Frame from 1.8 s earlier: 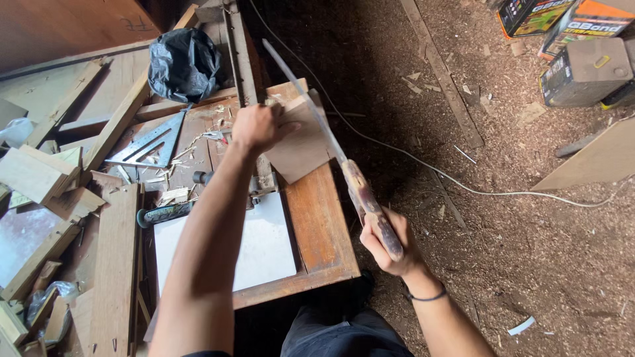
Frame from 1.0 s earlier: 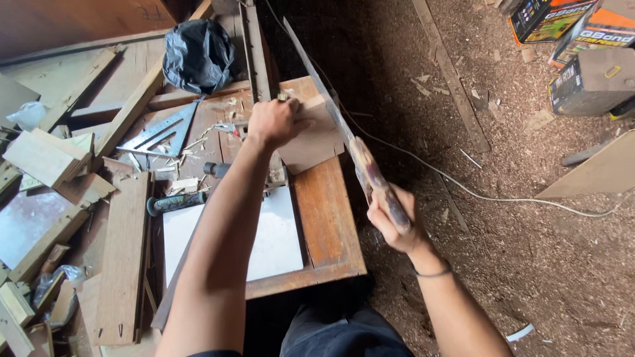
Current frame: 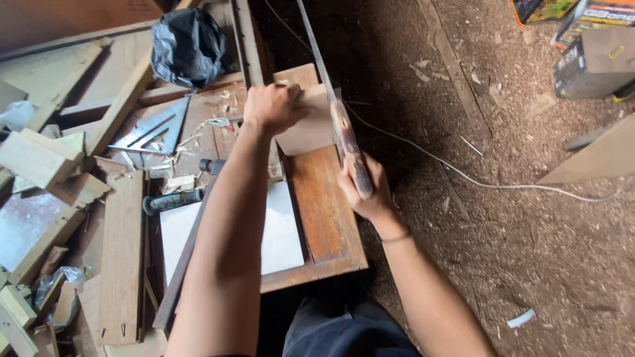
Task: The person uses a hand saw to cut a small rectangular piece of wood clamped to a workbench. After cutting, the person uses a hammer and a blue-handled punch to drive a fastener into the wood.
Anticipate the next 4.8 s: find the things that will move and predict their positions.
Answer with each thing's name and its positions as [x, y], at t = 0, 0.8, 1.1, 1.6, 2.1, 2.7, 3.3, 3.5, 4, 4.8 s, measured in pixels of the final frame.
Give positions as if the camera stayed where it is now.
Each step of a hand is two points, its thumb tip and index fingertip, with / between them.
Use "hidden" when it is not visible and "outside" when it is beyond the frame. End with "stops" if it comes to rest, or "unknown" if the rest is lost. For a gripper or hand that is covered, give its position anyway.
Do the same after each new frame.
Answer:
hand saw with wooden handle: [333, 101] [354, 105] [358, 116] [368, 127] [375, 133] [357, 159] [355, 127] [348, 119] [348, 113] [338, 125]
small rectangular wooden board: [305, 121] [326, 141] [328, 151] [335, 151] [342, 150] [314, 141] [323, 153] [318, 151] [323, 155] [304, 141]
left hand: [317, 118]/[294, 107] [322, 111]/[315, 113] [324, 108]/[317, 122] [341, 134]/[320, 131] [349, 143]/[328, 128] [320, 130]/[297, 121] [326, 138]/[304, 131] [328, 134]/[308, 122] [325, 140]/[302, 131] [307, 124]/[288, 119]
right hand: [347, 179]/[350, 179] [362, 168]/[362, 167] [363, 182]/[365, 185] [369, 197]/[371, 197] [377, 200]/[378, 201] [371, 229]/[378, 237] [364, 200]/[368, 203] [360, 189]/[364, 192] [359, 188]/[364, 190] [360, 191]/[368, 194]

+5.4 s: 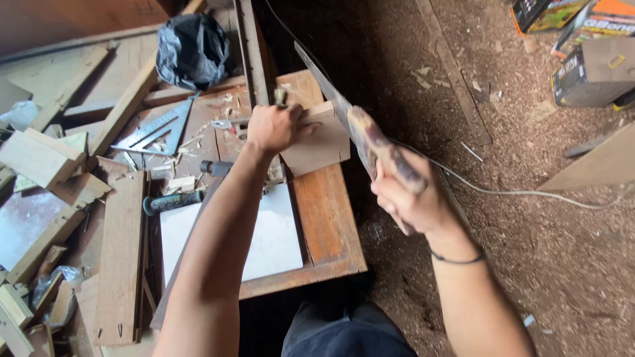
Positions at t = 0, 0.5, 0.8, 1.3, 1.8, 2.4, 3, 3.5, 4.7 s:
hand saw with wooden handle: [352, 118] [358, 116] [374, 175] [380, 192] [383, 195] [366, 176] [351, 150] [352, 172] [362, 176]
small rectangular wooden board: [313, 140] [319, 135] [319, 141] [321, 140] [323, 141] [316, 130] [305, 116] [306, 121] [305, 109]
left hand: [315, 125]/[293, 117] [322, 138]/[302, 126] [326, 170]/[318, 157] [332, 171]/[322, 156] [334, 169]/[322, 152] [328, 149]/[317, 143] [308, 133]/[309, 122] [309, 129]/[303, 119] [303, 112]/[297, 107]
right hand: [375, 183]/[384, 181] [382, 169]/[392, 169] [394, 245]/[396, 246] [397, 261]/[398, 260] [401, 264]/[401, 260] [377, 242]/[382, 242] [364, 223]/[368, 227] [366, 234]/[370, 234] [380, 243]/[381, 239]

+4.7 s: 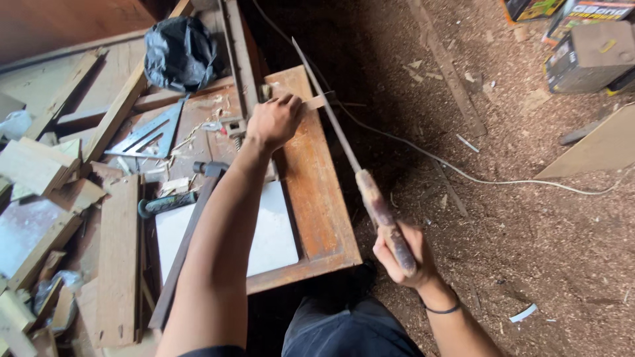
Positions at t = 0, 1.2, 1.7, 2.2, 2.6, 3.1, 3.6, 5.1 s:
hand saw with wooden handle: [359, 173] [341, 134] [366, 121] [383, 140] [398, 113] [370, 143] [375, 136] [372, 108]
small rectangular wooden board: [301, 107] [297, 110] [336, 124] [349, 133] [341, 140] [331, 148] [335, 139] [315, 152]
left hand: [298, 110]/[293, 105] [303, 110]/[293, 108] [340, 146]/[342, 132] [352, 149]/[354, 135] [337, 170]/[348, 154] [329, 183]/[337, 167] [334, 184]/[340, 157] [303, 181]/[317, 160]
right hand: [380, 240]/[381, 236] [365, 198]/[371, 203] [373, 191]/[374, 192] [385, 203]/[388, 208] [422, 188]/[424, 184] [390, 209]/[392, 207] [387, 204]/[389, 200] [397, 169]/[399, 170]

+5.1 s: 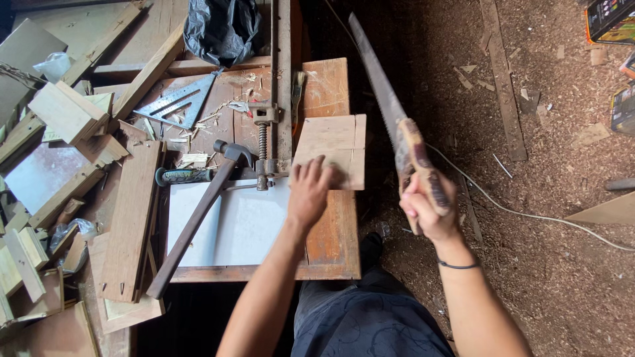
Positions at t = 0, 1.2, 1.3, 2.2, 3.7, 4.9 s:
hand saw with wooden handle: [399, 124] [390, 161] [388, 163] [383, 154] [374, 130] [377, 133]
small rectangular wooden board: [330, 153] [350, 157] stops
left hand: [312, 179]/[331, 161] [345, 202]/[355, 173] [347, 206]/[353, 174] [349, 147]/[352, 125] stops
right hand: [412, 195]/[414, 197] [395, 225]/[397, 227] [396, 227]/[397, 227] [382, 218]/[387, 218] [378, 178]/[384, 175] [380, 174]/[388, 170]

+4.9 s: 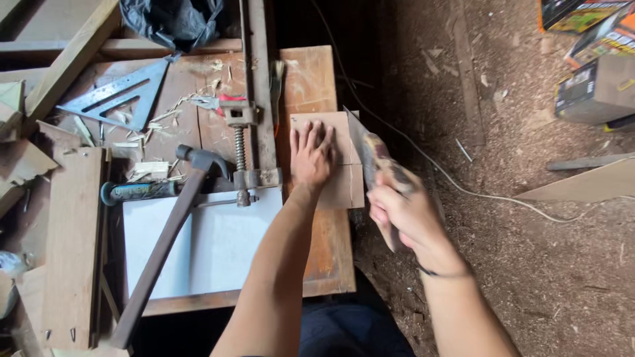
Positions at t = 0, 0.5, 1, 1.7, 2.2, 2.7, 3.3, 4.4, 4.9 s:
hand saw with wooden handle: [368, 147] [371, 153] [372, 166] [358, 148] [353, 128] [361, 126] [364, 138] [355, 122] [352, 125]
left hand: [328, 148]/[327, 126] [326, 149]/[325, 125] [327, 149]/[326, 125] [334, 137]/[322, 112] [333, 135]/[322, 111] [336, 136]/[328, 114] [332, 133]/[326, 111] stops
right hand: [373, 195]/[382, 192] [390, 203]/[396, 197] [394, 230]/[399, 231] [367, 206]/[373, 207] [360, 168]/[366, 167] [370, 178]/[375, 171] [376, 182]/[385, 181] [361, 164]/[370, 159] [362, 159]/[368, 157]

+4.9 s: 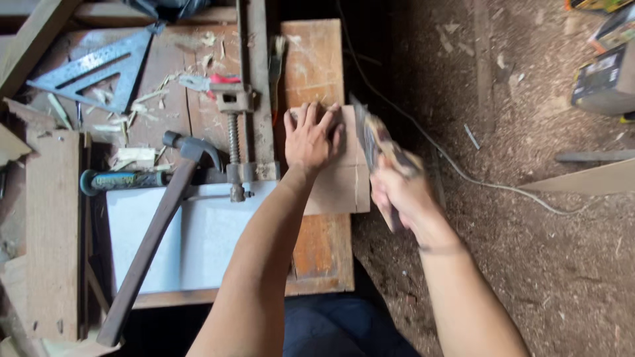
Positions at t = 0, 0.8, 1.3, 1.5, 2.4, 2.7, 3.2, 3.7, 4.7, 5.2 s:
hand saw with wooden handle: [369, 129] [371, 132] [370, 129] [368, 116] [370, 142] [360, 129] [366, 115] [357, 112] [354, 108] [350, 112]
small rectangular wooden board: [329, 160] [327, 153] [328, 153] [329, 153] [324, 153] [325, 159] [332, 157] [325, 152] [322, 146] [318, 151]
right hand: [376, 168]/[384, 168] [381, 182]/[389, 181] [379, 179]/[390, 177] [367, 163]/[375, 162] [385, 209]/[392, 206] [367, 174]/[374, 172] [361, 144]/[369, 144] [361, 154]/[371, 154] [360, 155]/[364, 152] [354, 152]/[362, 154]

